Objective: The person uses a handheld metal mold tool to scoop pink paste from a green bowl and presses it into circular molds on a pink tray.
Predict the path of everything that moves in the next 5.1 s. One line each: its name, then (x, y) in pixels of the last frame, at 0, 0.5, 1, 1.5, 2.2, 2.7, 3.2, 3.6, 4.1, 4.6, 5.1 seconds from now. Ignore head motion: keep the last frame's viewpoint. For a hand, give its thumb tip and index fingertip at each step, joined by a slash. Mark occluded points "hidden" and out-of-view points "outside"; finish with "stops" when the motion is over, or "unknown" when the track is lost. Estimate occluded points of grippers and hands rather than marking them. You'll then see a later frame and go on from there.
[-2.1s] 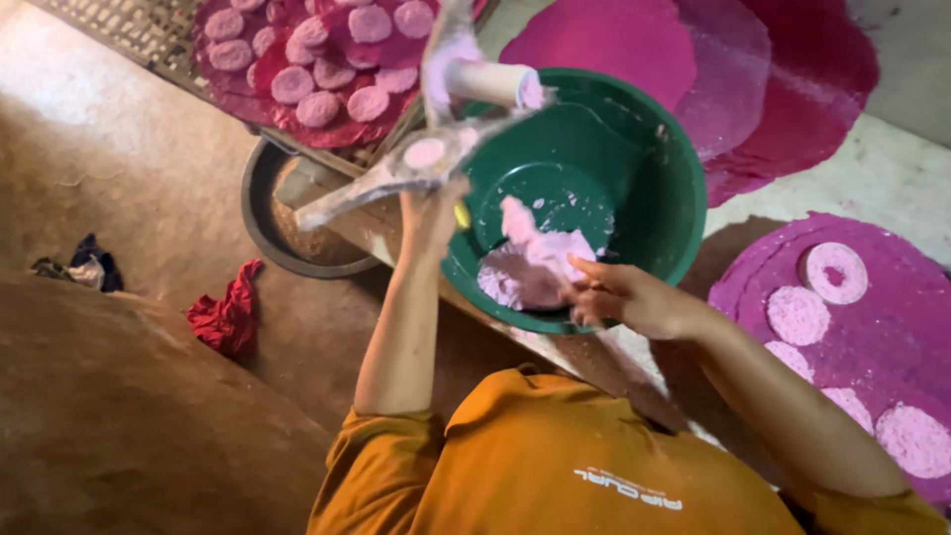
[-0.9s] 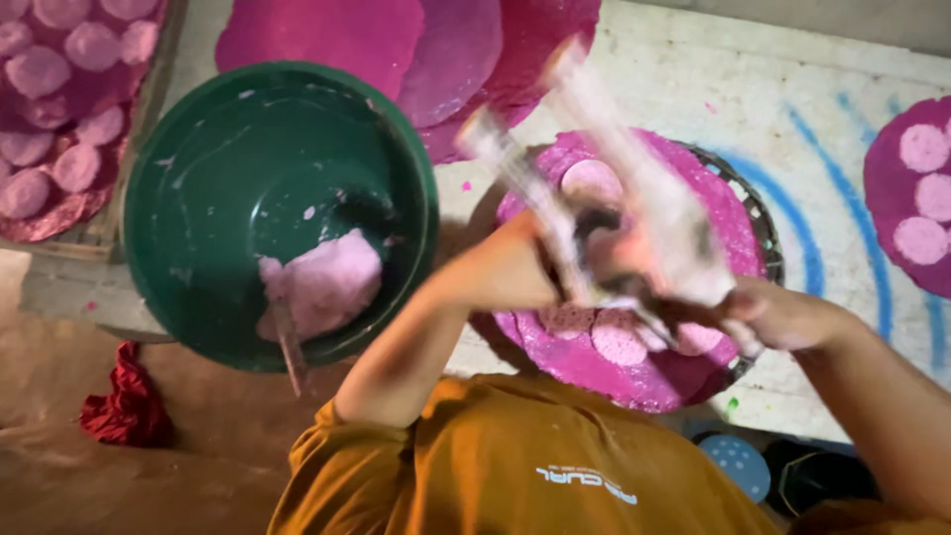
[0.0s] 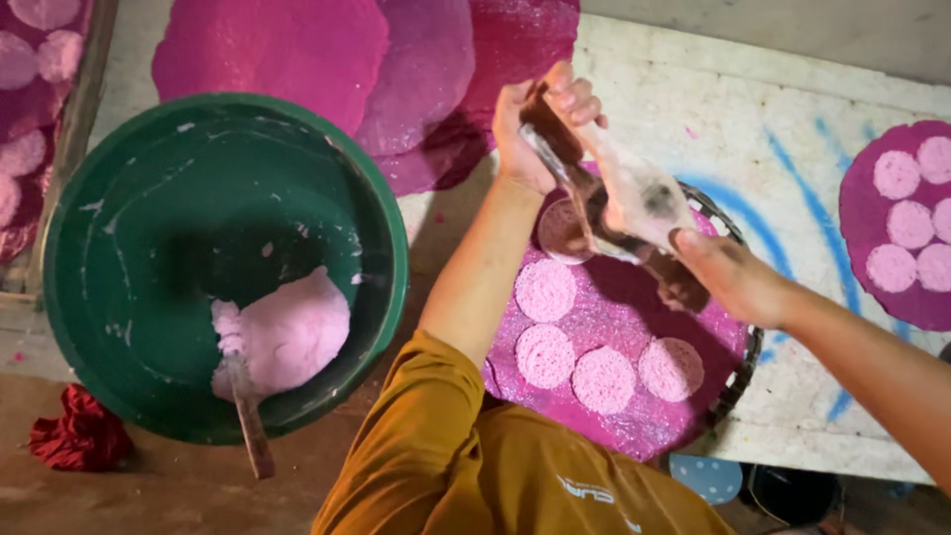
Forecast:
metal hand press with brass nozzle: (624, 201) (673, 214) (834, 331) (844, 383) (642, 293) (628, 279) (612, 280) (628, 270) (702, 275) (830, 332) (793, 310)
thin ring mold: (566, 230) (566, 230) (595, 242) (596, 311) (579, 302) (579, 302) (579, 302) (579, 302) (579, 302) (606, 281) (609, 244)
left hand: (527, 81)/(553, 91) (568, 156)/(570, 124) (602, 270)/(582, 184) (576, 341)/(572, 328) (521, 166)/(552, 197) (529, 179)/(543, 195) (527, 173)/(540, 191) (541, 158)/(553, 176) (566, 290)/(591, 225) (599, 322)/(603, 224) (577, 271)/(584, 256)
right hand: (686, 233)/(662, 278) (760, 297)/(667, 254) (911, 472)/(779, 316) (925, 529)/(779, 379) (697, 316)/(683, 369) (677, 311)/(667, 325) (665, 311)/(670, 368) (673, 297)/(681, 345) (766, 358)/(699, 334) (883, 427)/(784, 356) (843, 402)/(752, 339)

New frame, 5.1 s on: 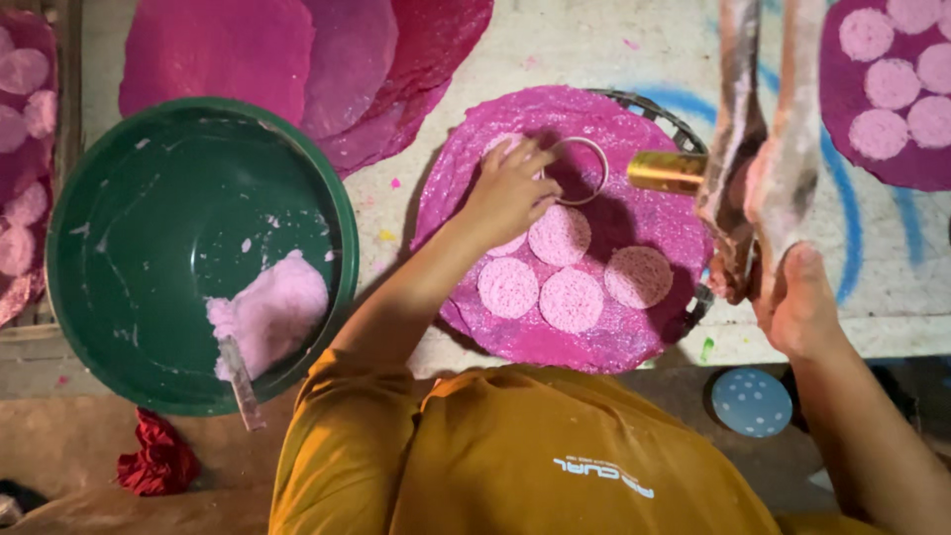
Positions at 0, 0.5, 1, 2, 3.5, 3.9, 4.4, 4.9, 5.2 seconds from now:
metal hand press with brass nozzle: (755, 175) (607, 147) (599, 154) (576, 101) (116, 351) (132, 350) (130, 347) (162, 331) (226, 301)
long narrow spatula: (236, 372) (236, 372) (236, 372) (236, 372) (260, 303) (253, 262) (253, 331) (272, 294) (265, 286)
thin ring mold: (574, 169) (555, 180) stops
left hand: (551, 205)/(556, 190) (497, 57)/(517, 84) (503, 90)/(515, 114) (587, 184)/(603, 156) (142, 331)/(91, 330) (160, 325)/(120, 324) (150, 321)/(108, 319) (208, 333)/(135, 310) (259, 318)/(193, 274)
right hand: (818, 249)/(729, 221) (662, 149)/(676, 211) (641, 164)/(667, 191) (678, 203)/(717, 173) (309, 311)/(314, 289) (302, 238)/(301, 225) (307, 306)/(287, 310) (331, 282)/(330, 269) (298, 283)/(273, 274)

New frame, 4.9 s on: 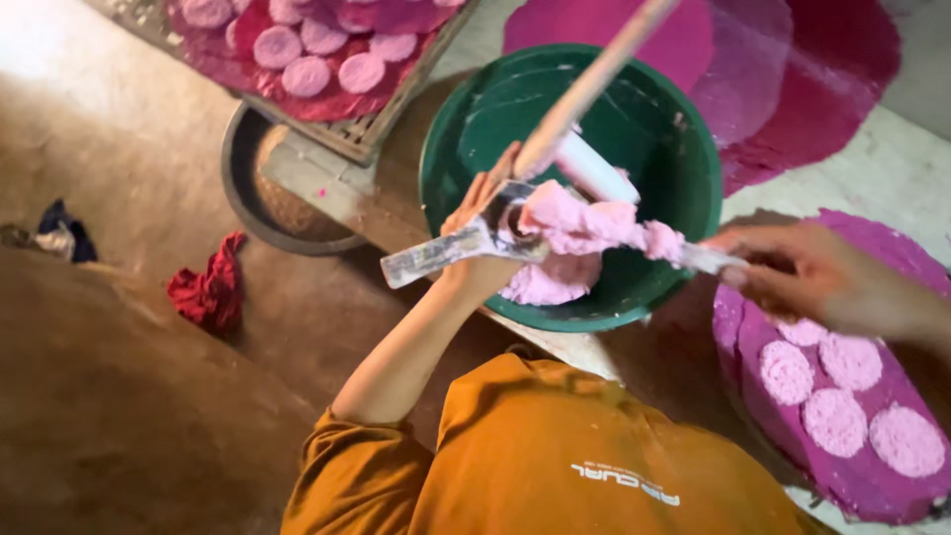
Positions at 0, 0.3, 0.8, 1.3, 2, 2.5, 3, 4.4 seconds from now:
metal hand press with brass nozzle: (517, 205) (590, 222) (578, 221) (585, 225) (569, 205) (519, 165) (523, 149) (887, 407)
long narrow spatula: (687, 254) (716, 249) (789, 256) (777, 266) (756, 256) (582, 166) (596, 222) (572, 212)
left hand: (538, 232)/(528, 176) (590, 253)/(599, 186) (598, 249)/(589, 193) (585, 258)/(587, 200) (586, 231)/(587, 184) (542, 169)/(516, 121) (538, 168)/(524, 134) (844, 453)/(858, 411)
right hand: (716, 277)/(695, 263) (685, 257)/(650, 232) (765, 279)/(728, 247) (731, 292)/(713, 262) (676, 262)/(663, 234) (645, 233)/(633, 177) (613, 253)/(612, 209) outside

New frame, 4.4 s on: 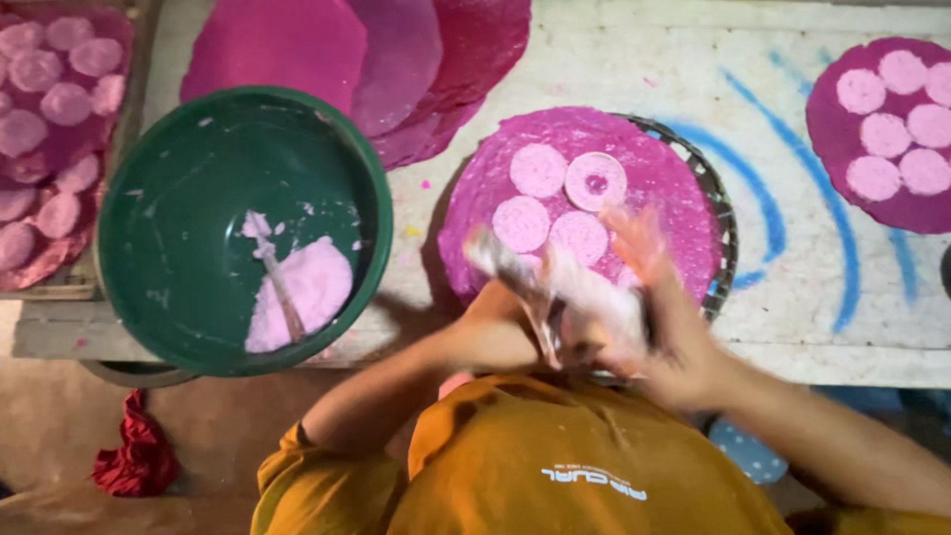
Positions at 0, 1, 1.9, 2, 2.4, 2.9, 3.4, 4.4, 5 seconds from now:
metal hand press with brass nozzle: (572, 305) (641, 155) (757, 173) (782, 183) (881, 252) (903, 296) (893, 318) (886, 334) (873, 327)
thin ring mold: (596, 181) (596, 181) (584, 191) (584, 190) (636, 199) (650, 219) (659, 213) stops
left hand: (582, 355)/(585, 308) (537, 70)/(560, 70) (591, 217)/(569, 142) (593, 231)/(570, 146) (636, 240)/(626, 155) (614, 237)/(624, 228) (606, 199)/(613, 196) (581, 207)/(603, 194) (594, 221)/(622, 211)
right hand: (616, 359)/(641, 234) (699, 172)/(692, 233) (836, 249)/(740, 196) (851, 269)/(755, 201) outside/(808, 273) outside/(830, 310) (920, 417)/(863, 326) (882, 420)/(864, 342) (878, 417)/(856, 343)

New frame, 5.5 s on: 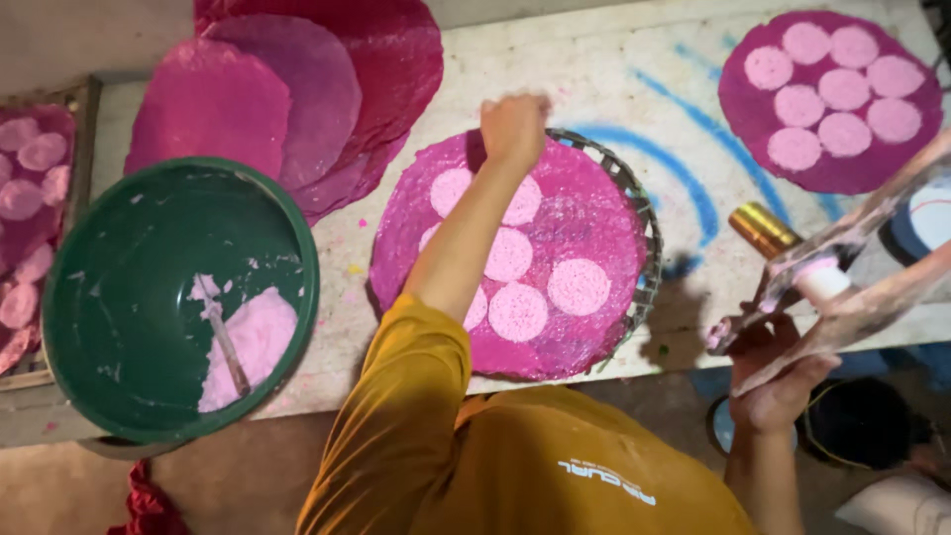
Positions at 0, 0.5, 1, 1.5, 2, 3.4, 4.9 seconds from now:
metal hand press with brass nozzle: (814, 279) (821, 291) (735, 248) (578, 179) (574, 182) (596, 152) (523, 382)
thin ring mold: (586, 201) (576, 207) (553, 219) (511, 204) stops
left hand: (549, 103)/(550, 101) (563, 231)/(572, 224) (561, 234)/(559, 178) (462, 117)/(482, 121) (479, 136)/(494, 140) (521, 142)/(541, 115) (513, 408)/(541, 330)
right hand: (851, 369)/(776, 304) (842, 385)/(765, 325) (779, 323)/(709, 282) (639, 190)/(661, 250) (608, 191)/(631, 231) (647, 198)/(632, 200) (577, 427)/(589, 353)

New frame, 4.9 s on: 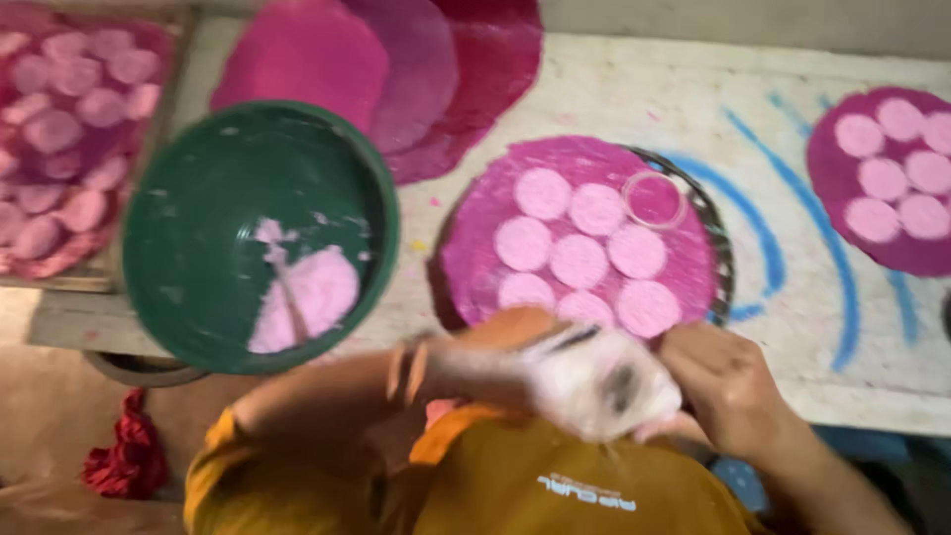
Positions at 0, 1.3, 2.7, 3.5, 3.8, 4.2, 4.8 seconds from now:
metal hand press with brass nozzle: (587, 379) (143, 280) (189, 274) (211, 269) (220, 268) (199, 278) (154, 244)
long narrow spatula: (285, 285) (285, 285) (265, 240) (203, 235) (195, 215) (169, 258) (137, 204)
left hand: (574, 402)/(623, 332) (181, 282)/(135, 252) (220, 287)/(186, 253) (212, 270)/(226, 247) (233, 271)/(216, 233) (232, 281)/(205, 239) (180, 237)/(149, 202)
right hand: (632, 435)/(656, 366) (290, 254)/(320, 234) (301, 242)/(313, 239) (243, 249)/(239, 244) (212, 266)/(204, 260) (214, 268)/(217, 258) (235, 231)/(191, 212)

